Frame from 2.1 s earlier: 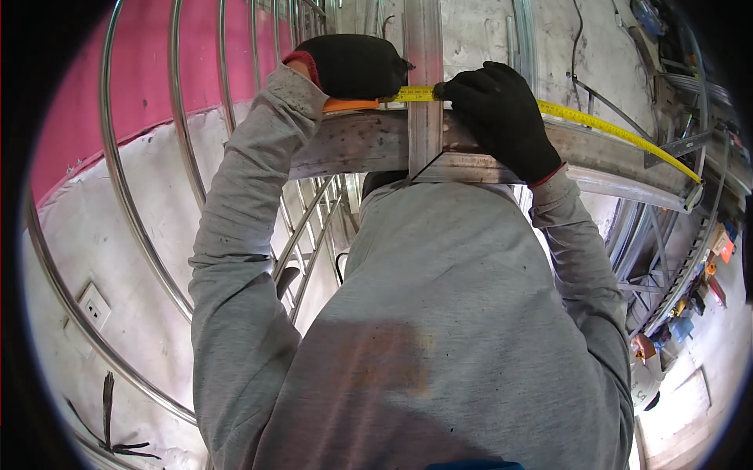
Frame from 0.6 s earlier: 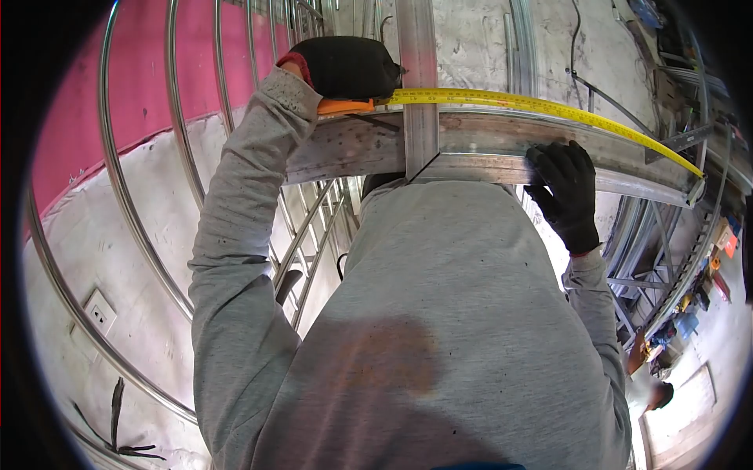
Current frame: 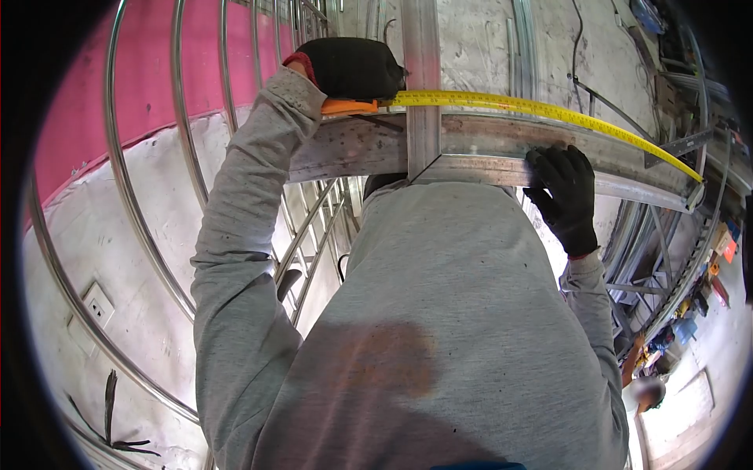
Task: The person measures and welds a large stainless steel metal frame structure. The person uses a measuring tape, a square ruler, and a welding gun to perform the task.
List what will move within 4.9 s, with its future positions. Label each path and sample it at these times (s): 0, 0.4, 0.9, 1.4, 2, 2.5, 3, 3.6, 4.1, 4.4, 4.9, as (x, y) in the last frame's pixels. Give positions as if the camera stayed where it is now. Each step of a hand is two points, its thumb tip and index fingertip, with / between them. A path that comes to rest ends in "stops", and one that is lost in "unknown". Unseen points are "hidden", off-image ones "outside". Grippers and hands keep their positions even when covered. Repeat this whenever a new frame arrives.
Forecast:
left hand: (390, 95)/(388, 86) (387, 97)/(383, 87) (385, 99)/(381, 87) (387, 98)/(382, 86) (380, 96)/(382, 86) (385, 87)/(383, 80) (383, 92)/(385, 88) (389, 95)/(376, 93) (378, 90)/(374, 87) (377, 95)/(380, 93) (373, 99)/(381, 94)
right hand: (529, 187)/(535, 155) (530, 186)/(534, 155) (528, 187)/(535, 156) (526, 186)/(534, 156) (520, 172)/(528, 135) (442, 123)/(438, 99) stops

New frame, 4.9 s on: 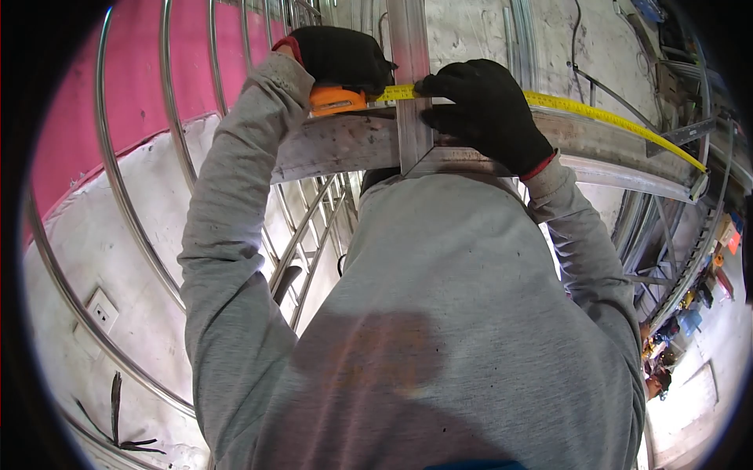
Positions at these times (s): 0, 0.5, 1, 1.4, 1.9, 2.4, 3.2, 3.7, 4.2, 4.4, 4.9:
orange tape measure with yellow blade: (338, 100) (334, 91) (489, 132) (568, 150) (585, 214) (629, 341) (633, 326) (687, 202) (694, 152) (691, 142) (691, 135)
left hand: (362, 94)/(372, 88) (372, 86)/(381, 74) (517, 136)/(520, 123) (608, 94)/(593, 96) (652, 79)/(633, 84) unknown
right hand: (430, 115)/(427, 89) (581, 89)/(576, 72) (684, 138)/(712, 156) (622, 132)/(592, 80) (592, 189)/(582, 164) (604, 288)/(591, 286) (628, 291)/(616, 279) (703, 189)/(691, 177) (708, 142)/(697, 128) (703, 132)/(693, 119) (699, 126)/(691, 115)

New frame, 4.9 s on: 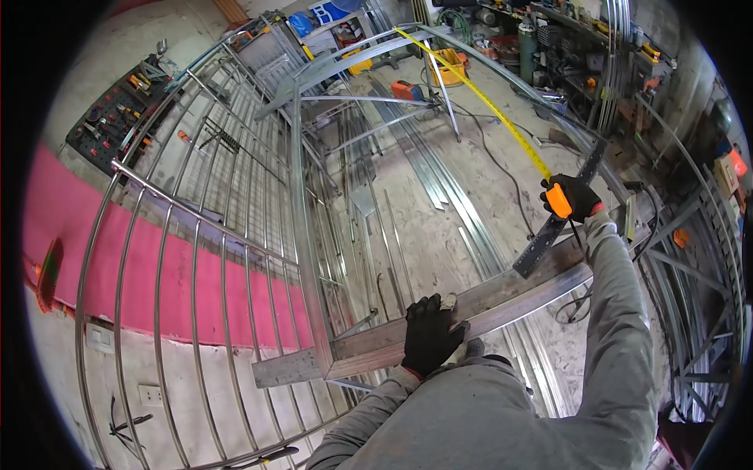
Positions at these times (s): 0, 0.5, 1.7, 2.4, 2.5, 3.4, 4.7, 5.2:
orange tape measure with yellow blade: (558, 201) (591, 232) (615, 302) (617, 304) (617, 305) (604, 295) (393, 302) (380, 340)
left hand: (465, 327)/(451, 305) (466, 327)/(454, 315) (466, 324)/(457, 298) (462, 322)/(456, 297) (460, 322)/(455, 298) (465, 326)/(452, 300) (304, 356)/(286, 338) (328, 369)/(308, 341)
right hand: (551, 184)/(544, 185) (587, 217)/(583, 212) (618, 274)/(616, 264) (619, 273)/(617, 263) (620, 274)/(618, 263) (602, 263)/(588, 262) (379, 280)/(376, 274) (368, 312)/(369, 307)

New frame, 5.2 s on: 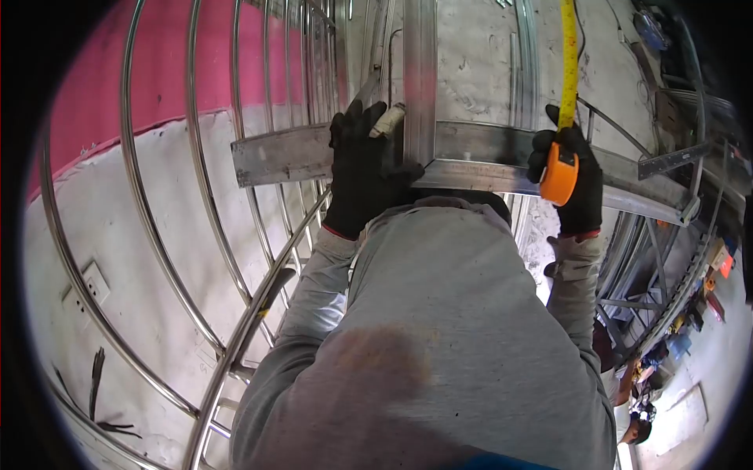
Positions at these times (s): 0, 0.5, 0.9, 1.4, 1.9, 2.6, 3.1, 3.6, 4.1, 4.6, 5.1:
orange tape measure with yellow blade: (559, 175) (520, 181) (508, 200) (493, 227) (488, 245) stops
left hand: (418, 169)/(399, 113) (427, 176)/(413, 118) (428, 177)/(416, 120) (426, 176)/(416, 119) (423, 171)/(408, 120) (430, 170)/(427, 122) (432, 172)/(427, 123) (419, 188)/(418, 127) stops
right hand: (569, 132)/(545, 112) (547, 144)/(524, 120) (535, 161)/(512, 139) (519, 189)/(498, 173) (501, 217)/(496, 210) (505, 212)/(498, 202) stops

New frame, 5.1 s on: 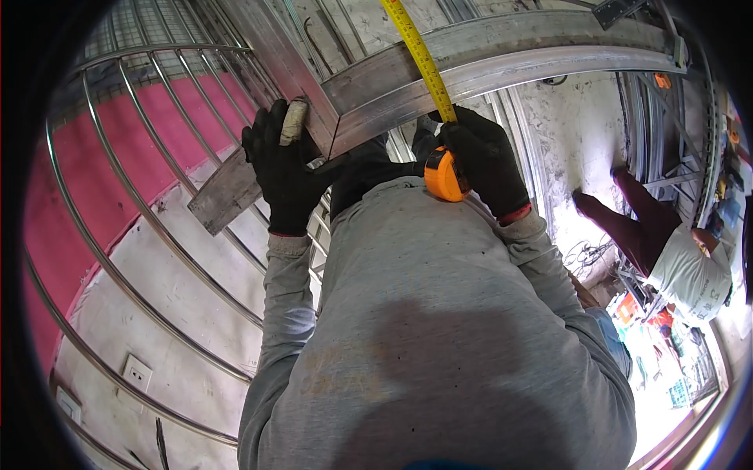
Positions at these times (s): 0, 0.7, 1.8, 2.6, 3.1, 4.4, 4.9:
orange tape measure with yellow blade: (445, 175) (444, 175) (445, 175) (445, 176) (444, 175) (455, 103) (401, 19)
left hand: (345, 152)/(301, 103) (344, 152)/(301, 104) (350, 153)/(299, 106) (345, 150)/(301, 104) (347, 149)/(302, 103) (341, 149)/(298, 103) (329, 138)/(301, 99)
right hand: (451, 130)/(436, 120) (450, 129)/(435, 120) (451, 130)/(437, 121) (451, 137)/(440, 128) (452, 131)/(437, 124) (449, 40)/(417, 45) outside

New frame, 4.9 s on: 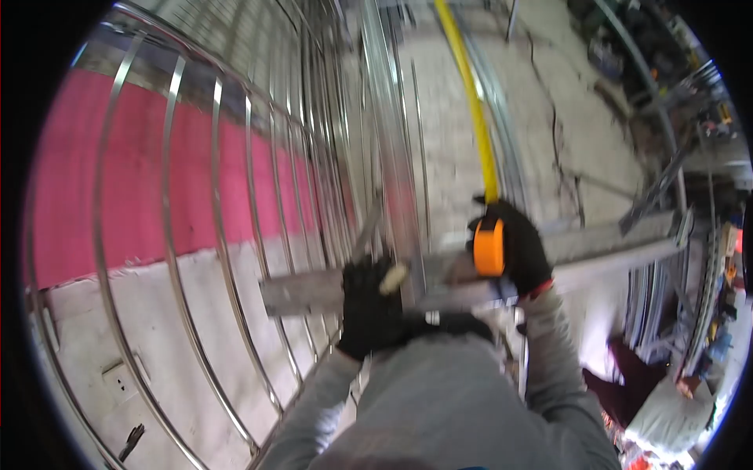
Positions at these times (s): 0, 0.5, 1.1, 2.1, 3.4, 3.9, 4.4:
orange tape measure with yellow blade: (489, 248) (485, 220) (511, 242) (511, 314) (479, 301) (498, 301) (483, 321)
left hand: (410, 304)/(401, 268) (425, 325)/(405, 270) (419, 316)/(404, 269) (425, 318)/(405, 271) (482, 301)/(488, 279) (516, 308)/(509, 284) (492, 336)/(492, 300)
right hand: (500, 207)/(478, 203) (493, 177)/(465, 176) (516, 198)/(483, 184) (528, 276)/(504, 265) (481, 287)/(484, 265) (525, 276)/(505, 257) (517, 280)/(502, 254)

